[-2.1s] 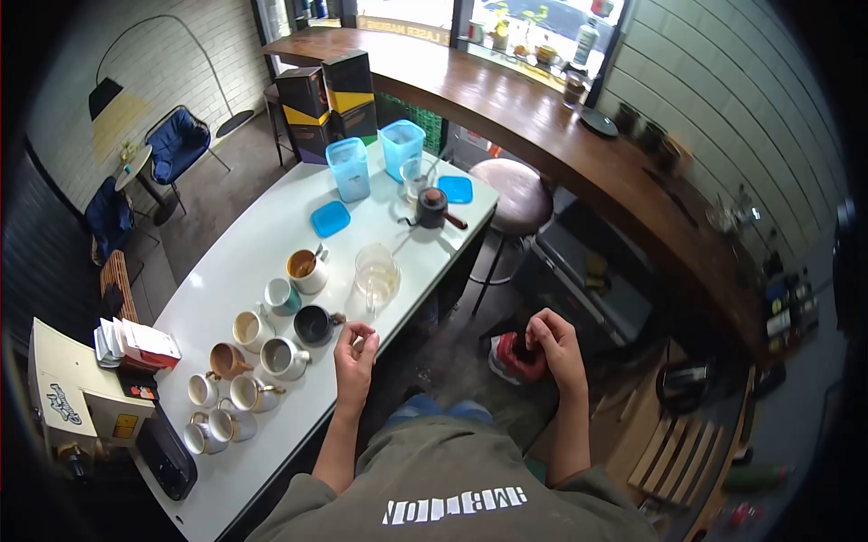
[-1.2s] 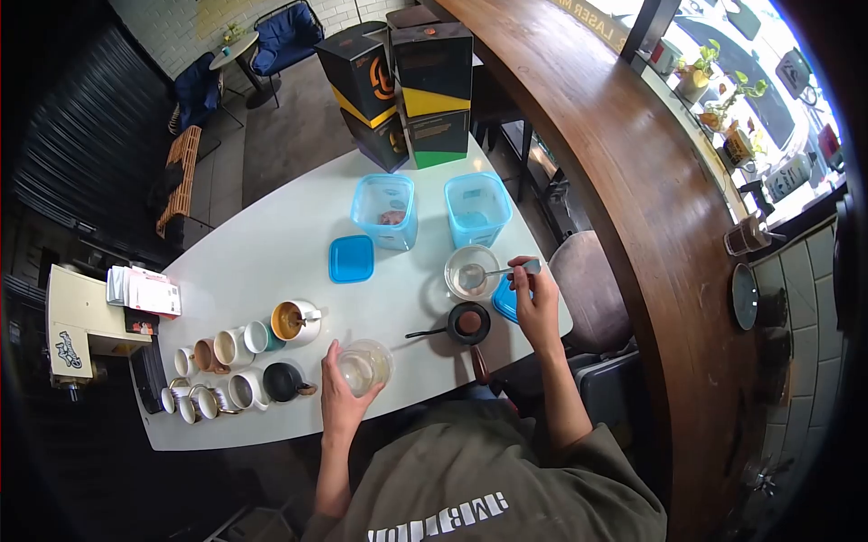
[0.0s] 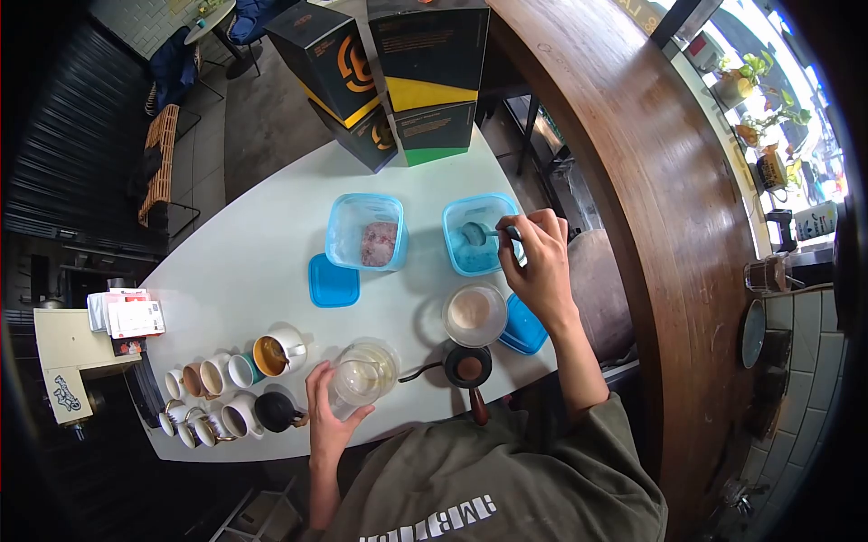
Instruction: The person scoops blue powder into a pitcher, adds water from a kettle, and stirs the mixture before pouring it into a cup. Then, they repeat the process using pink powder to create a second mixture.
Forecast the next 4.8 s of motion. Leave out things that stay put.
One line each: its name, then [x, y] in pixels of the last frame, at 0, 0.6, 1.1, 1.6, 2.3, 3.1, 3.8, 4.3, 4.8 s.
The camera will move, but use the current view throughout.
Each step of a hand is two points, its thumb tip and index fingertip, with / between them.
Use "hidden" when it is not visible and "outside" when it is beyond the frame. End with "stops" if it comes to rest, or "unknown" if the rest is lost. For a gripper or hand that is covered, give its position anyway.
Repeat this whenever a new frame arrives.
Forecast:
long metal spoon: [494, 233] [500, 239] [518, 224] [541, 216] [391, 400] [510, 234] [485, 242] [531, 228] [476, 299]
left hand: [373, 405]/[334, 365] [369, 404]/[330, 366] [375, 409]/[330, 364] [378, 395]/[340, 354] [378, 403]/[335, 361] [370, 388]/[328, 350] [372, 386]/[333, 347] [373, 383]/[334, 343] [368, 393]/[319, 352]
right hand: [507, 243]/[505, 227] [519, 231]/[517, 225] [551, 201]/[545, 205] [592, 198]/[583, 197] [396, 433]/[375, 435] [523, 240]/[520, 230] [505, 241]/[507, 231] [574, 214]/[564, 214] [526, 282]/[516, 279]

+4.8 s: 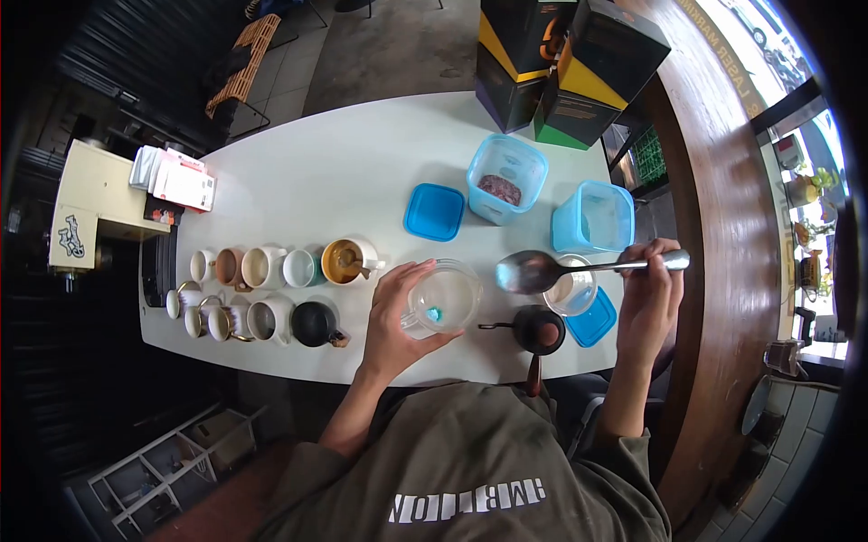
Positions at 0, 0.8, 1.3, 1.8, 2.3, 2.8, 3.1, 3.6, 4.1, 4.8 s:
clear glass pitcher: [442, 297] [451, 317] [443, 308] [438, 326] [417, 350] [399, 368] [400, 364] [407, 353] [411, 349] [412, 346]
long metal spoon: [591, 267] [645, 322] [608, 234] [610, 242] [619, 245] stops
black gooseneck kettle with wooden handle: [538, 329] [538, 329] [538, 329] [538, 329] [538, 329] [538, 329] [536, 329] [525, 352] [510, 366] [517, 366]
left hand: [458, 325]/[431, 264] [466, 340]/[434, 284] [455, 327]/[418, 278] [450, 343]/[414, 299] [439, 368]/[404, 316] [416, 391]/[393, 338] [416, 384]/[393, 335] [420, 371]/[400, 325] stops
right hand: [656, 256]/[648, 252] [699, 349]/[697, 354] [619, 240]/[630, 236] [613, 251]/[630, 235] [600, 353]/[610, 347] [543, 366]/[529, 361] [546, 359]/[526, 360] [527, 379]/[511, 391] [508, 401]/[492, 416] [521, 404]/[502, 416]

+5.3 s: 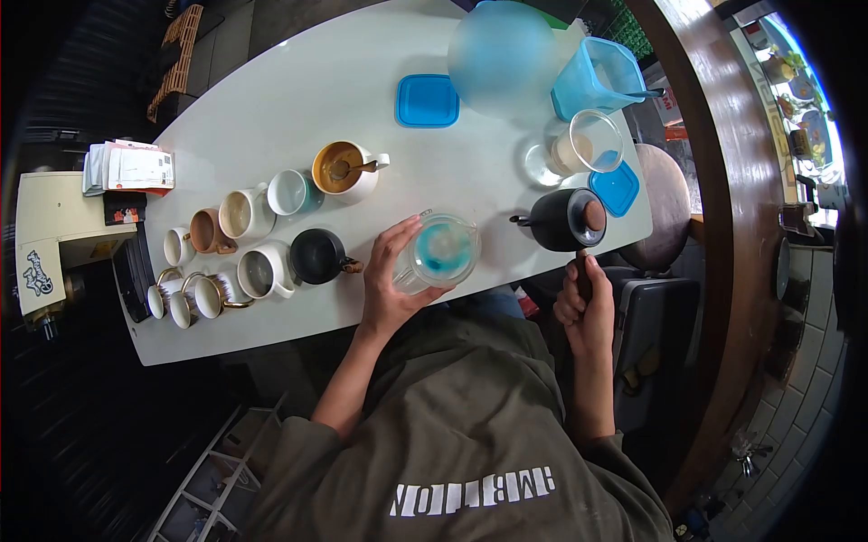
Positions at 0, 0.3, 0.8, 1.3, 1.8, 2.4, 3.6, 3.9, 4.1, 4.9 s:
clear glass pitcher: [439, 251] [417, 262] [392, 263] [380, 257] [411, 250] [440, 224] [439, 219] [449, 220] [452, 217] [457, 213]
black gooseneck kettle with wooden handle: [567, 220] [569, 217] [570, 206] [571, 205] [571, 205] [571, 205] [567, 216] [574, 215] [581, 209] [577, 181]
left hand: [452, 279]/[419, 221] [433, 296]/[385, 233] [412, 299]/[352, 235] [394, 298]/[331, 230] [425, 283]/[374, 218] [459, 243]/[413, 203] [440, 254]/[431, 268] [438, 256]/[428, 269] [443, 254]/[431, 268] [447, 250]/[438, 267]
right hand: [592, 253]/[573, 270] [588, 245]/[571, 263] [586, 237]/[564, 251] [468, 270]/[454, 252] [541, 332]/[548, 329] [596, 253]/[573, 259] [580, 251]/[562, 287] [589, 253]/[568, 291] [595, 250]/[577, 290] [606, 218]/[594, 257]

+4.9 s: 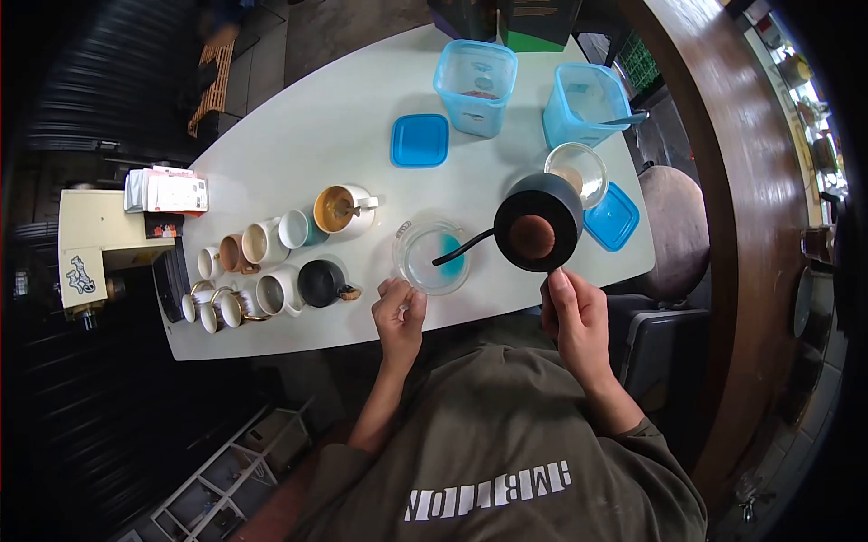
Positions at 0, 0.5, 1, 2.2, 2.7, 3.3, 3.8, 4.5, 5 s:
clear glass pitcher: [433, 253] [418, 247] [411, 251] [402, 256] stops
black gooseneck kettle with wooden handle: [537, 225] [547, 223] [545, 219] [537, 227] [533, 227] [528, 222] [527, 222] [520, 227] [517, 228]
left hand: [420, 287]/[413, 301] [418, 282]/[406, 298] [410, 283]/[398, 298] [401, 287]/[387, 304] stops
right hand: [556, 266]/[546, 304] [561, 269]/[551, 304] [557, 266]/[547, 307] [553, 277]/[544, 313] [551, 277]/[537, 313] [549, 267]/[539, 310] [548, 266]/[538, 308] [541, 269]/[533, 313] [536, 271]/[527, 311]

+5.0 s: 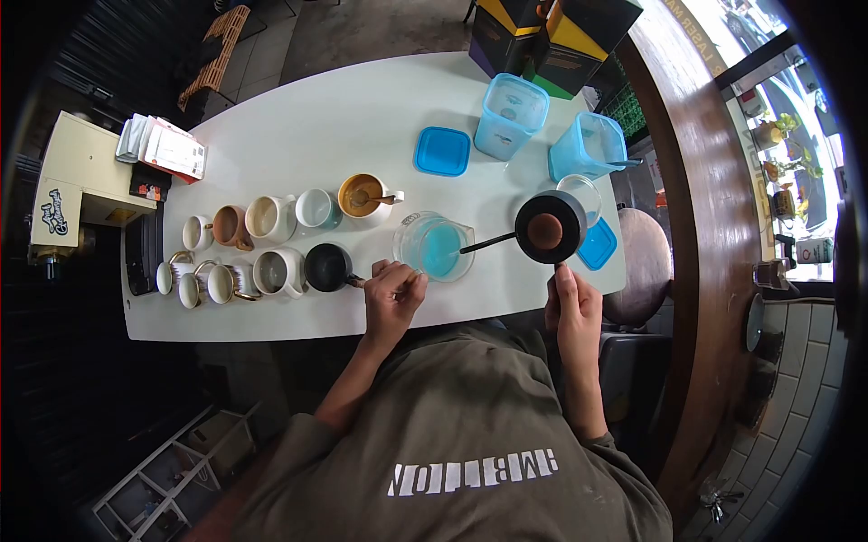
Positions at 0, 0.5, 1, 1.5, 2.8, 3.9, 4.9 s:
clear glass pitcher: [433, 247] [432, 248] [418, 250] [427, 241] [447, 246] [457, 250] [498, 216]
long metal spoon: [616, 163] [616, 163] [616, 163] [616, 163] [617, 145] [637, 142] [573, 209]
black gooseneck kettle with wooden handle: [549, 228] [543, 233] [534, 252] [529, 255] stops
left hand: [425, 272]/[409, 287] [422, 273]/[407, 289] [405, 274]/[390, 294] [415, 263]/[400, 282] [430, 274]/[428, 292] [445, 281]/[445, 299] [494, 243]/[486, 268]
right hand: [563, 262]/[549, 297] [562, 262]/[550, 294] [555, 272]/[546, 301] [548, 270]/[542, 299] [627, 147]/[634, 149] [667, 134]/[658, 137] [613, 232]/[617, 220]

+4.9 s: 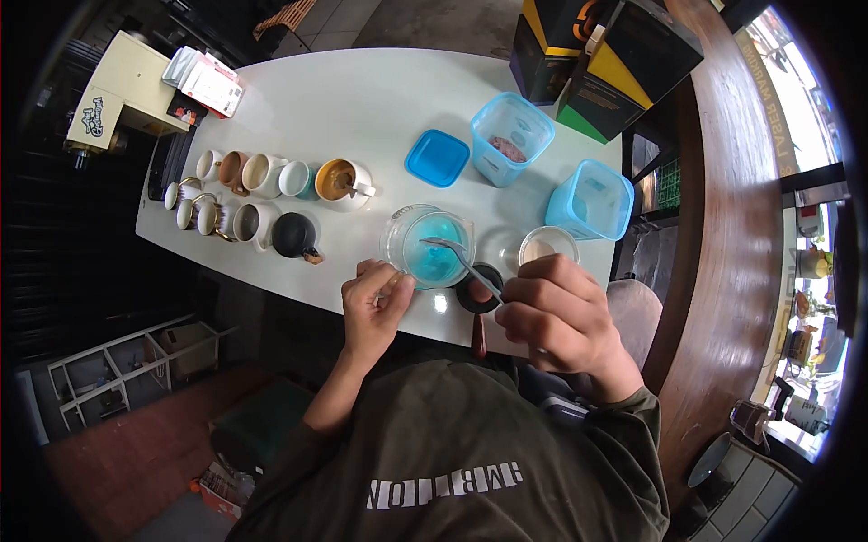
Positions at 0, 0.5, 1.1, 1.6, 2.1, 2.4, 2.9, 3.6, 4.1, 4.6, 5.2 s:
clear glass pitcher: [429, 245] [402, 249] [352, 270] [283, 258] [244, 246] [239, 244] [240, 248] [261, 266] [264, 266] [288, 270] [329, 316]
long metal spoon: [473, 271] [659, 223] [609, 212] [615, 231] stops
small metal spoon: [349, 187] [349, 187] [349, 187] [349, 187] [342, 186] [334, 185] [288, 200] [255, 282] [254, 281] [274, 282] [333, 342]
left hand: [411, 272]/[394, 293] [384, 278]/[370, 298] [323, 294]/[323, 311] [256, 279]/[257, 296] [230, 266]/[225, 276] [226, 263]/[222, 274] [230, 267]/[225, 277] [253, 289]/[243, 292] [252, 287]/[242, 291] [271, 286]/[261, 288] [307, 334]/[291, 331]
right hand: [511, 316]/[509, 306] [735, 273]/[718, 256] [628, 201]/[629, 202] [406, 230]/[414, 238] [356, 182]/[369, 203] [343, 184]/[355, 195] [309, 208]/[316, 219] [270, 293]/[271, 286] [262, 287]/[266, 281] [281, 291]/[288, 287] [343, 347]/[352, 343]

